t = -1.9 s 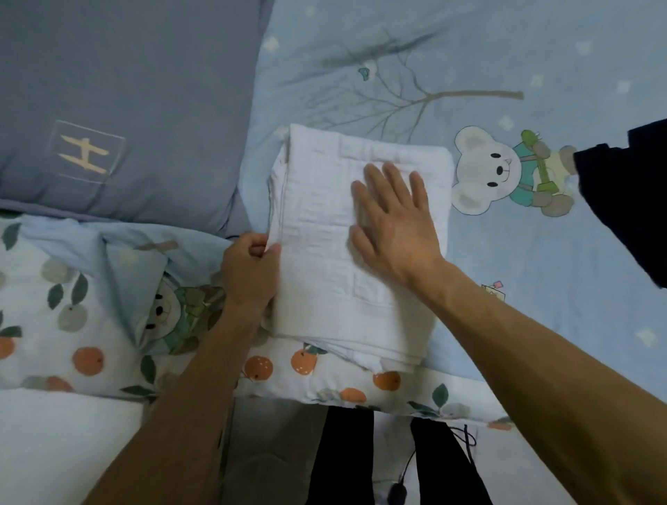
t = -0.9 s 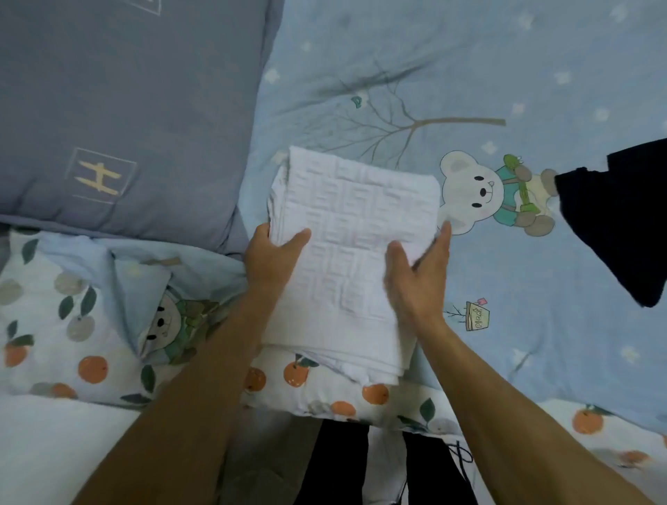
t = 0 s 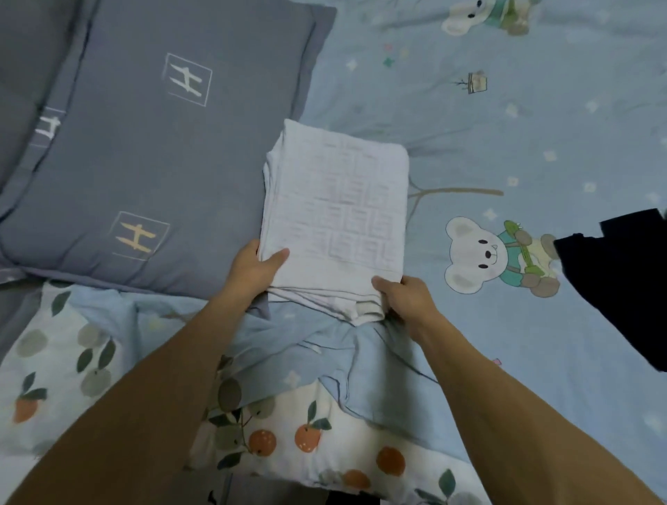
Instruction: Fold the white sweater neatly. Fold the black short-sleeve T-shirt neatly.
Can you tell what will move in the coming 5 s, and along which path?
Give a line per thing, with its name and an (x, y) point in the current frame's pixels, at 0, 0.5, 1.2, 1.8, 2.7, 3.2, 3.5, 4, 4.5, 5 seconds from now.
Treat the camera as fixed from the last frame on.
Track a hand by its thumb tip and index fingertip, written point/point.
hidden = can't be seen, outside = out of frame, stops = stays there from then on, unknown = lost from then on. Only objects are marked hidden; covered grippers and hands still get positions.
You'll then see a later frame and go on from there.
white knit sweater: (333, 221) (332, 237) stops
black short-sleeve T-shirt: (625, 276) (625, 276) (625, 276) (628, 243) outside outside outside outside outside outside
left hand: (287, 251)/(277, 248) (300, 318)/(300, 313) outside outside outside unknown
right hand: (373, 283)/(374, 286) (389, 339)/(396, 343) outside outside outside unknown

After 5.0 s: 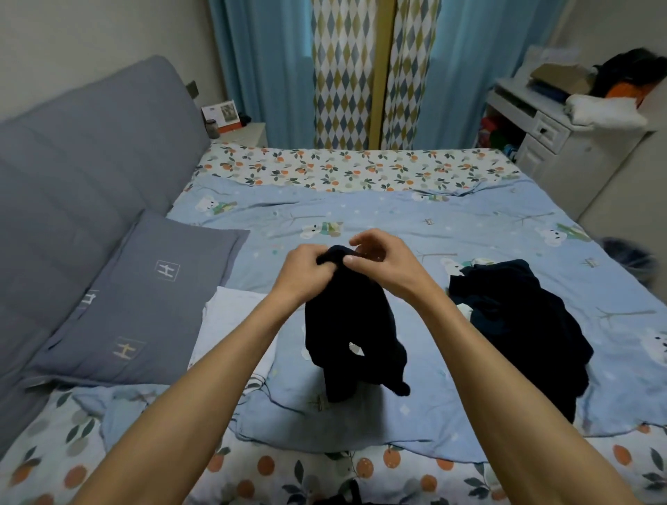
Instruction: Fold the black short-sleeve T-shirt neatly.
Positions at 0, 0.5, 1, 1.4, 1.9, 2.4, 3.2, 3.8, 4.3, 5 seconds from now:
black short-sleeve T-shirt: (349, 318) (322, 342) (324, 314) (301, 330) (300, 358) (313, 329) (306, 352) (328, 384) (393, 435) outside
left hand: (334, 263)/(340, 270) (297, 289)/(305, 289) (297, 252)/(309, 245) (274, 259)/(292, 255) (272, 285)/(268, 281) (285, 304)/(286, 314) (269, 299)/(275, 294) (290, 326)/(295, 325) (306, 409)/(325, 395) outside
right hand: (347, 258)/(348, 246) (369, 249)/(368, 260) (357, 293)/(358, 269) (319, 316)/(319, 324) (330, 279)/(327, 285) (346, 271)/(345, 273) (381, 289)/(376, 290) (380, 351)/(394, 355) (507, 417)/(488, 398) outside

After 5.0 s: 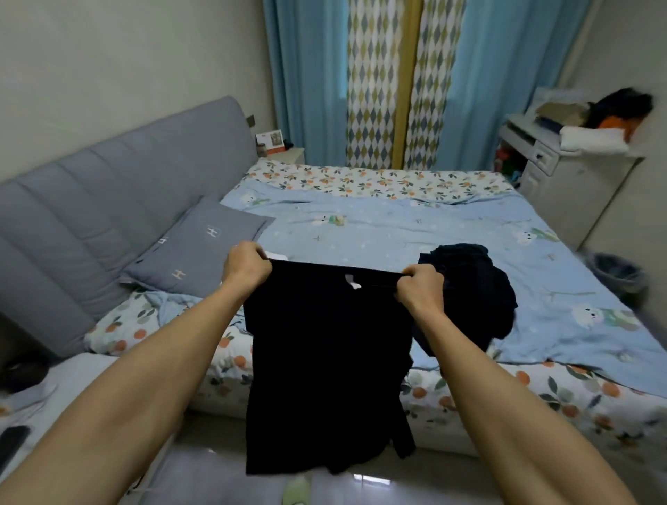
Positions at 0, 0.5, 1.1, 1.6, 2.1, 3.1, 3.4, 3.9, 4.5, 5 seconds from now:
black short-sleeve T-shirt: (328, 359) (331, 375) (350, 375) (330, 388) (336, 391) (313, 379) (312, 303) (320, 295) (323, 320) (330, 315)
left hand: (263, 264)/(271, 262) (275, 298)/(282, 300) (276, 326)/(273, 309) (252, 328)/(273, 320) (252, 334)/(265, 332) (251, 314)/(251, 316) (268, 256)/(269, 259) (303, 245)/(301, 250) (320, 268)/(319, 269) (364, 283)/(370, 275)
right hand: (409, 283)/(394, 279) (407, 324)/(403, 327) (405, 315)/(410, 321) (423, 331)/(408, 328) (416, 347)/(413, 351) (395, 333)/(399, 340) (374, 264)/(378, 269) (368, 247)/(369, 254) (362, 280)/(362, 280) (366, 287)/(369, 290)

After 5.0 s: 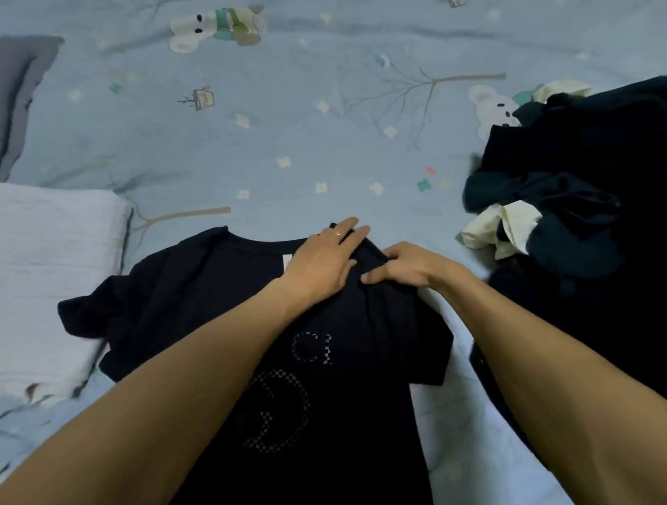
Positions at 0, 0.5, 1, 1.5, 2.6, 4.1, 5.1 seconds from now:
black short-sleeve T-shirt: (276, 401) (289, 409) (314, 423) (324, 437) (278, 420) (273, 406) (240, 424)
left hand: (353, 258)/(364, 226) (379, 263)/(384, 241) (420, 278)/(428, 261) (397, 287)/(399, 301) (326, 346)/(295, 328) (233, 335)/(238, 336) (160, 413)/(177, 358)
right hand: (362, 278)/(368, 276) (456, 327)/(457, 320) (496, 333)/(496, 325) (453, 336)/(454, 310) (455, 420)/(453, 400) (309, 296)/(304, 293) (220, 288)/(194, 304)

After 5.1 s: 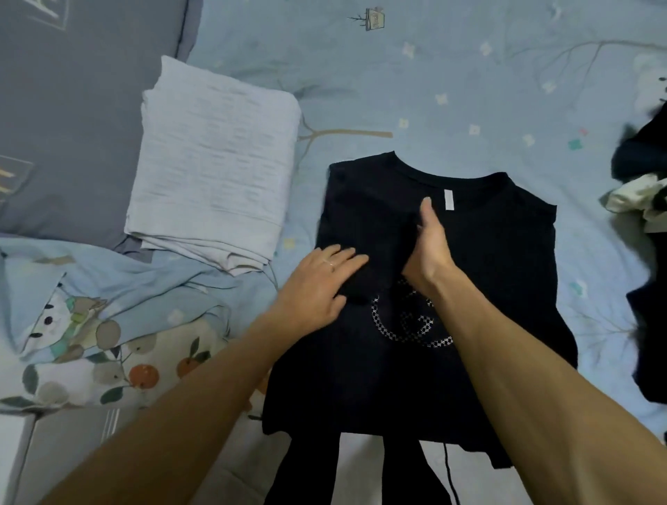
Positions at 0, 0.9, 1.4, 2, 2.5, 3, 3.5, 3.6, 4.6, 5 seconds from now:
black short-sleeve T-shirt: (415, 312) (425, 312) (419, 309) (423, 303) (425, 307) (430, 339) (461, 404) (457, 406) (453, 284) (427, 249)
left hand: (337, 295)/(358, 253) (316, 236)/(329, 222) (327, 178)/(327, 173) (370, 249)/(373, 218) (310, 309)/(286, 281) (282, 463)/(281, 456) outside outside (322, 190)/(321, 206) (315, 162)/(321, 164)
right hand: (414, 197)/(374, 210) (379, 242)/(390, 238) (398, 215)/(398, 225) (380, 252)/(391, 224) (366, 328)/(364, 292) (382, 458)/(369, 424) outside outside (484, 237)/(480, 239) (442, 174)/(435, 184)

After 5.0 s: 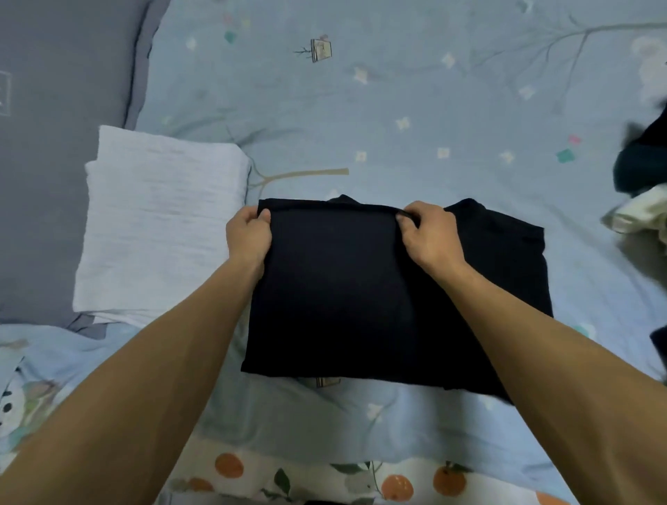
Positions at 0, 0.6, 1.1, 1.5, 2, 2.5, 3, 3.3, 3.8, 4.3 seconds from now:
black short-sleeve T-shirt: (396, 297) (400, 294) (399, 291) (417, 290) (428, 292) (437, 317) (419, 299) outside (405, 397) (393, 359)
left hand: (265, 212)/(272, 213) (307, 236)/(287, 204) (404, 279)/(432, 241) (456, 270)/(453, 228) (488, 294)/(490, 250) (461, 396)/(443, 343) (303, 366)/(314, 350) (249, 493)/(257, 474) (273, 313)/(274, 275) (464, 328)/(474, 297)
right hand: (402, 212)/(399, 222) (411, 241)/(423, 220) (500, 315)/(496, 321) (544, 277)/(578, 298) (576, 353)/(577, 369) (609, 404)/(610, 390) (523, 394)/(506, 377) outside (559, 332)/(553, 304) (534, 383)/(558, 365)

